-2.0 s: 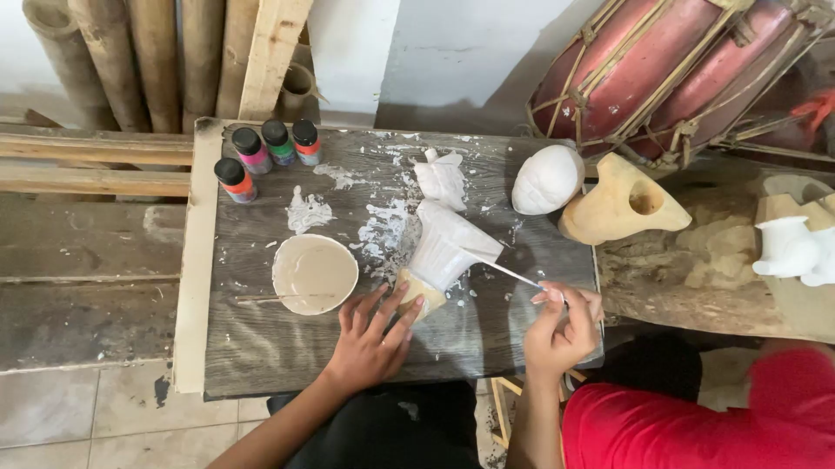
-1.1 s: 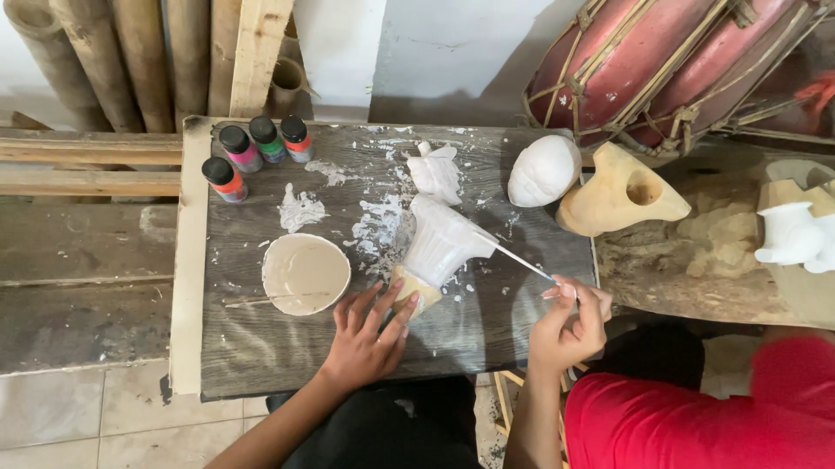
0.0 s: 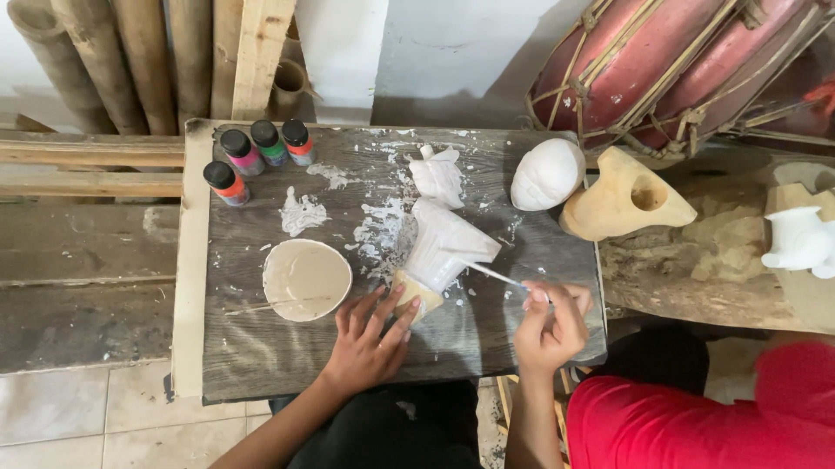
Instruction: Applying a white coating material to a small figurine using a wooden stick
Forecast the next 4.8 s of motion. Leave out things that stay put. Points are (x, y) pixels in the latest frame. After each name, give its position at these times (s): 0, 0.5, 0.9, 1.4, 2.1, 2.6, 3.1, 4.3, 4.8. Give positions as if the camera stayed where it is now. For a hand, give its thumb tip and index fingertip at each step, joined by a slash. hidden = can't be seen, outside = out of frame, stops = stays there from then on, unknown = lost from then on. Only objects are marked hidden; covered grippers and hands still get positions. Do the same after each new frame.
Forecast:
thin white brush stick: (492, 274) (481, 279) (485, 268) (482, 261) (472, 288) (494, 288) (503, 271) (506, 277) (500, 269)
right hand: (543, 289)/(525, 285) (526, 287)/(512, 286) (525, 283)/(513, 280) (517, 279)/(506, 276) (522, 302)/(507, 298) (542, 308)/(529, 302) (550, 301)/(535, 292) (561, 303)/(544, 295) (551, 289)/(534, 284)

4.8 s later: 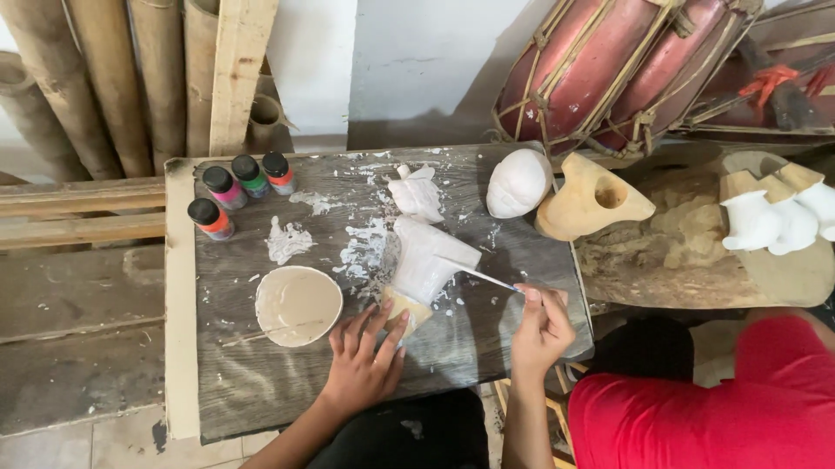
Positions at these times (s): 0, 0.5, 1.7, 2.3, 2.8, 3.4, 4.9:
white-coated wooden puppet torso: (423, 264) (424, 267) (411, 254) (442, 261) (458, 252) (458, 246) (464, 242)
thin white brush stick: (485, 276) (528, 257) (560, 285) (578, 270) (601, 283) (528, 284) (540, 272)
left hand: (400, 347)/(406, 316) (404, 347)/(401, 313) (411, 310)/(369, 248) (441, 325)/(375, 270) (441, 312)/(409, 239) (438, 312)/(411, 232) (441, 309)/(420, 224)
right hand: (534, 290)/(519, 287) (588, 288)/(569, 283) (606, 319)/(590, 311) (625, 306)/(609, 301) (649, 321)/(629, 313) (596, 293)/(583, 297) (629, 276)/(606, 283)

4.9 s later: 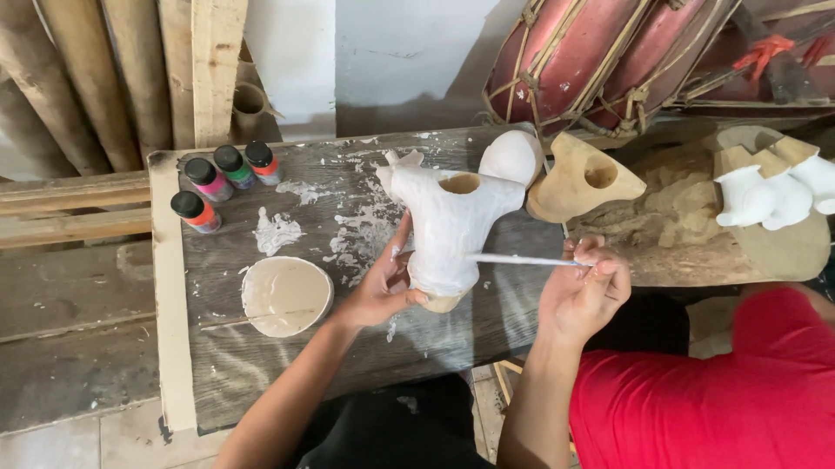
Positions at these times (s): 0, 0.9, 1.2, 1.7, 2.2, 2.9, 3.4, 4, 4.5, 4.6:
white-coated wooden puppet torso: (447, 232) (443, 236) (427, 226) (440, 231) (436, 247) (431, 248) (431, 247) (436, 247) (434, 257) (423, 262)
thin white brush stick: (524, 259) (532, 242) (565, 240) (573, 261) (573, 272) (573, 281) (574, 284) (579, 285) (574, 277) (571, 274)
left hand: (426, 300)/(404, 214) (420, 304)/(403, 223) (428, 292)/(379, 220) (423, 278)/(372, 215) (415, 287)/(369, 224) (425, 289)/(358, 227) (428, 288)/(352, 231) (429, 284)/(354, 226) (430, 309)/(333, 236) (425, 316)/(320, 239)
right hand: (612, 262)/(590, 269) (614, 237)/(589, 242) (630, 251)/(607, 250) (626, 277)/(609, 271) (628, 288)/(608, 283) (626, 300)/(608, 294) (624, 302)/(606, 296) (628, 302)/(608, 301) (620, 294)/(598, 295) (612, 290)/(598, 289)

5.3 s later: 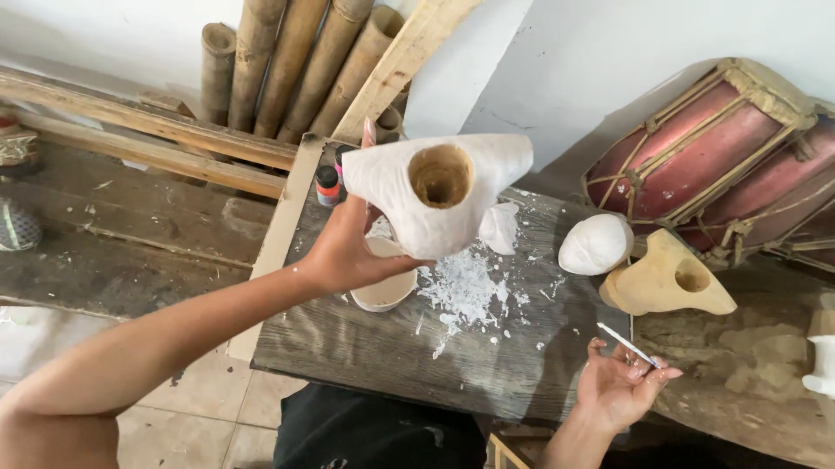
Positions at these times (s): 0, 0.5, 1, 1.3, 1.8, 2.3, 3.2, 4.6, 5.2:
white-coated wooden puppet torso: (437, 189) (455, 143) (439, 137) (455, 161) (464, 185) (456, 197) stops
thin white brush stick: (629, 347) (627, 344) (622, 349) (614, 346) (621, 356) (623, 360) (603, 360) (581, 324) (602, 326)
left hand: (425, 262)/(392, 176) (428, 234)/(409, 127) (418, 201)/(409, 116) (431, 216)/(414, 115) (442, 232)/(430, 145) (439, 239)/(421, 155) (389, 228)/(395, 179) (454, 310)/(448, 283) (618, 281)/(598, 203)
right hand: (675, 375)/(656, 371) (675, 374)/(652, 370) (674, 379)/(646, 380) (669, 375)/(647, 372) (676, 385)/(657, 383) (682, 389)/(660, 384) (658, 387)/(637, 377) (622, 333)/(607, 337) (639, 328)/(629, 327)

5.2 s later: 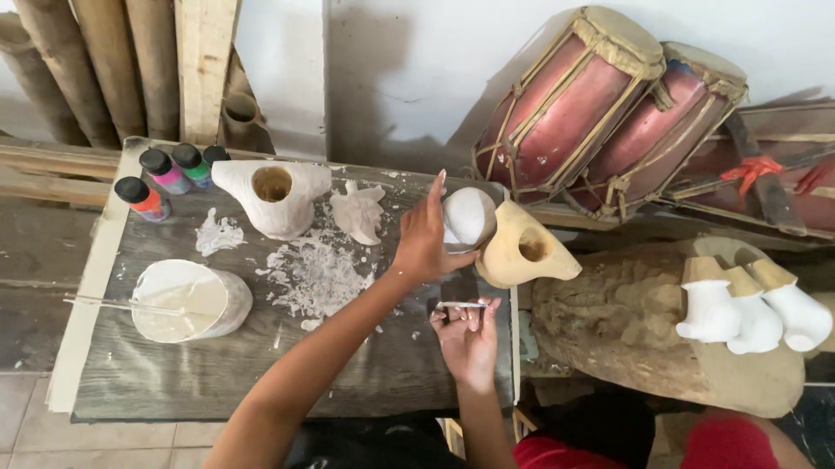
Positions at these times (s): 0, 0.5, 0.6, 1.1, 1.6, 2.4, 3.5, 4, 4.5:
thin white brush stick: (462, 305) (463, 309) (464, 310) (471, 318) (482, 318) (460, 326) (400, 316) (406, 324) (394, 329)
white puppet head: (467, 218) (467, 212) (463, 210) (416, 259) (356, 287) (339, 283) (361, 294) (341, 292) (341, 293)
left hand: (474, 256)/(437, 176) (483, 243)/(437, 161) (475, 242)/(429, 160) (422, 284)/(344, 208) (306, 282)/(358, 265) (294, 303)/(309, 230) (369, 357)/(268, 249) (354, 346)/(234, 249) (339, 353)/(230, 242)
right hand: (500, 301)/(485, 302) (502, 300)/(489, 304) (501, 301)/(490, 306) (501, 300)/(489, 304) (498, 298)/(492, 303) (503, 294)/(486, 306) (439, 283)/(422, 293) (450, 291)/(432, 301) (436, 286)/(419, 297)

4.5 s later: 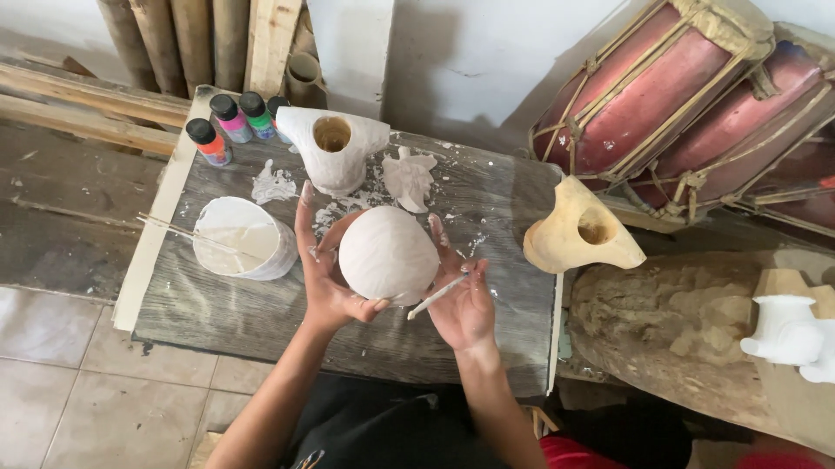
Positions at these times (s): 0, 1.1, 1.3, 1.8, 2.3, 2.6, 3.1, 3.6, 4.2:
thin white brush stick: (438, 296) (413, 310) (431, 306) (474, 298) (458, 307) (443, 302) (445, 294) (251, 246) (234, 220)
white puppet head: (388, 255) (367, 237) (368, 234) (360, 245) (384, 255) (386, 255) (385, 252) (377, 246) (392, 250)
left hand: (383, 310)/(289, 187) (325, 264)/(325, 177) (323, 253)/(332, 171) (313, 261)/(335, 182) (328, 242)/(383, 228) (329, 239)/(394, 235) (336, 228)/(396, 238) (343, 228)/(396, 246) (326, 231)/(376, 248)
right hand: (486, 259)/(468, 266) (475, 259)/(454, 271) (488, 260)/(469, 272) (548, 296)/(528, 302) (537, 329)/(525, 319) (523, 330)/(509, 317) (524, 319)/(508, 314) (300, 253)/(291, 252) (229, 222)/(232, 221)

